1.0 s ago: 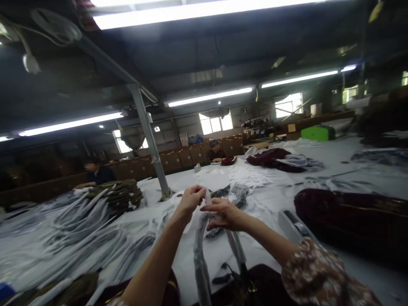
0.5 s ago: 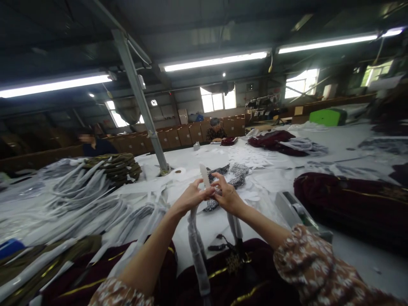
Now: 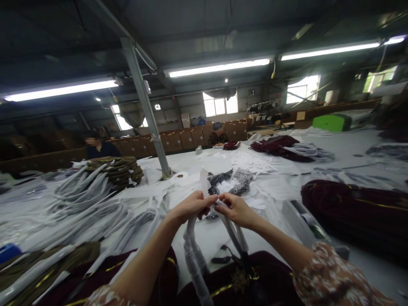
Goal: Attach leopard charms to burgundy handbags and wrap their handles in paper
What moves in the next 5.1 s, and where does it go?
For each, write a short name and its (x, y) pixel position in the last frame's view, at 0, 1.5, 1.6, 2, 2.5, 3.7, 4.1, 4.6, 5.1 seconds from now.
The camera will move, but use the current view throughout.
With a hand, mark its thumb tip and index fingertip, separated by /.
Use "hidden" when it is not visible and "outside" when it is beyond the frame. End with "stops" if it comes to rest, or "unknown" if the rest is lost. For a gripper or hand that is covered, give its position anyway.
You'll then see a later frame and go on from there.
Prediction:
burgundy handbag with paper-wrapped handles: (239, 283) outside outside (236, 298) outside (222, 293) (222, 293) (222, 293) outside
left hand: (217, 196)/(209, 210) (215, 231)/(205, 220) (220, 242)/(215, 238) (216, 235)/(212, 244) (175, 251)/(183, 255) outside outside outside (179, 299)/outside
right hand: (216, 206)/(217, 203) (240, 209)/(244, 218) (242, 208)/(245, 217) (236, 220)/(247, 205) (239, 254)/(239, 239) unknown

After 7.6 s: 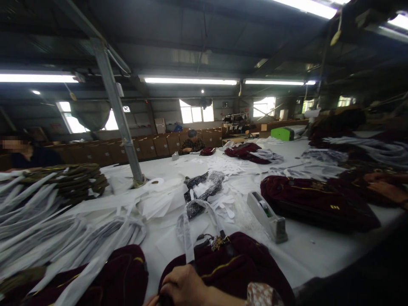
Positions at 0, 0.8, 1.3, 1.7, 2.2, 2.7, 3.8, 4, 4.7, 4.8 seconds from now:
burgundy handbag with paper-wrapped handles: (226, 272) (209, 282) stops
small white wrapping paper: hidden (232, 210) (235, 210) (235, 208) (197, 246) (167, 295) (146, 291) (144, 294) (142, 296) (141, 297)
right hand: (162, 290)/(159, 292) (231, 218)/(228, 221) (234, 215)/(231, 213) (231, 213)/(231, 214) (200, 244)/(199, 246) (165, 297)/outside (147, 277)/(157, 283) (143, 289)/(149, 294) (150, 301)/(144, 284) (149, 302)/(144, 286)

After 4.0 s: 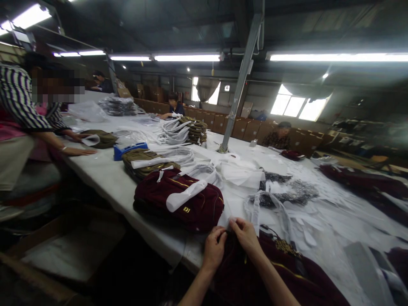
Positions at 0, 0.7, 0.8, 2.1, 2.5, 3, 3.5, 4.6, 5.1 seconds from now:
small white wrapping paper: (226, 223) (224, 222) (224, 222) (226, 227) (229, 227) (229, 227) (229, 225) (225, 228) (232, 231)
right hand: (230, 220)/(229, 226) (230, 230)/(226, 217) (229, 230)/(226, 218) (229, 228)/(227, 231) (230, 230)/(227, 230) (231, 228)/(229, 230) (231, 228)/(228, 228) (229, 223)/(227, 227) (232, 229)/(230, 226)

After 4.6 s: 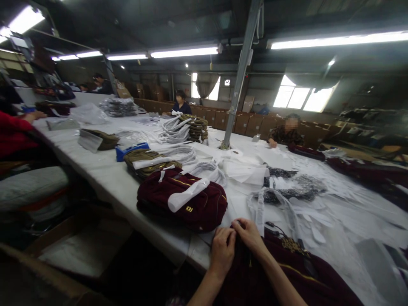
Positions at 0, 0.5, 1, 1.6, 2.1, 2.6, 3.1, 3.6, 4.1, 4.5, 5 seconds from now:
small white wrapping paper: (232, 227) (239, 229) (239, 230) (241, 228) (239, 227) (237, 227) (239, 228) (236, 226) (238, 227) (236, 227) (234, 226)

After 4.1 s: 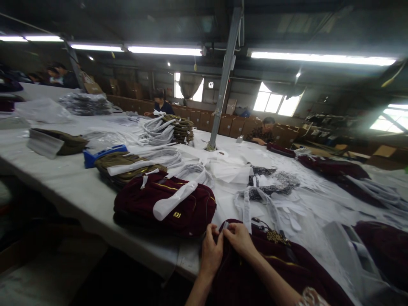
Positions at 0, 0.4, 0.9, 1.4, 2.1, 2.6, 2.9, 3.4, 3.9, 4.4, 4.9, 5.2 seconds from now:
burgundy handbag with paper-wrapped handles: (271, 268) (271, 268) (271, 268) (271, 268) (281, 279) (281, 283) (283, 274) (279, 268) (267, 264) (272, 268) (279, 276) (279, 277)
small white wrapping paper: hidden hidden hidden hidden hidden hidden hidden hidden (292, 228) (296, 230) (268, 235) (259, 233)
left hand: (221, 232)/(220, 229) (221, 233)/(224, 237) (220, 234)/(222, 235) (220, 234)/(221, 230) (221, 237)/(220, 235) (220, 234)/(215, 226) (229, 234)/(221, 222) (248, 244)/(245, 243) (248, 246)/(244, 243) (251, 245)/(252, 248) (247, 247)/(253, 247) (249, 248)/(253, 248)
right hand: (225, 229)/(226, 237) (225, 231)/(229, 239) (231, 228)/(226, 225) (226, 230)/(222, 232) (248, 218)/(243, 217) (241, 264)/(237, 251) (248, 243)/(246, 238) (281, 233)/(273, 233) (295, 230)/(291, 229) (297, 227)/(294, 225) (268, 233)/(266, 235) (259, 231)/(258, 232)

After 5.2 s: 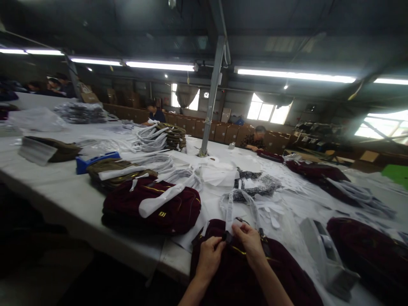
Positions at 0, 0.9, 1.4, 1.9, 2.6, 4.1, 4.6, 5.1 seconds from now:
small white wrapping paper: (235, 227) (224, 231) (223, 230) (220, 232) (220, 233) (222, 232) (224, 235) (225, 234)
left hand: (224, 241)/(229, 241) (222, 241)/(227, 247) (221, 238)/(220, 230) (219, 237)/(221, 242) (219, 237)/(222, 239) stops
right hand: (233, 225)/(234, 227) (225, 233)/(222, 231) (224, 236)/(220, 228) (223, 235)/(220, 230) (223, 236)/(220, 231) (224, 234)/(223, 237) stops

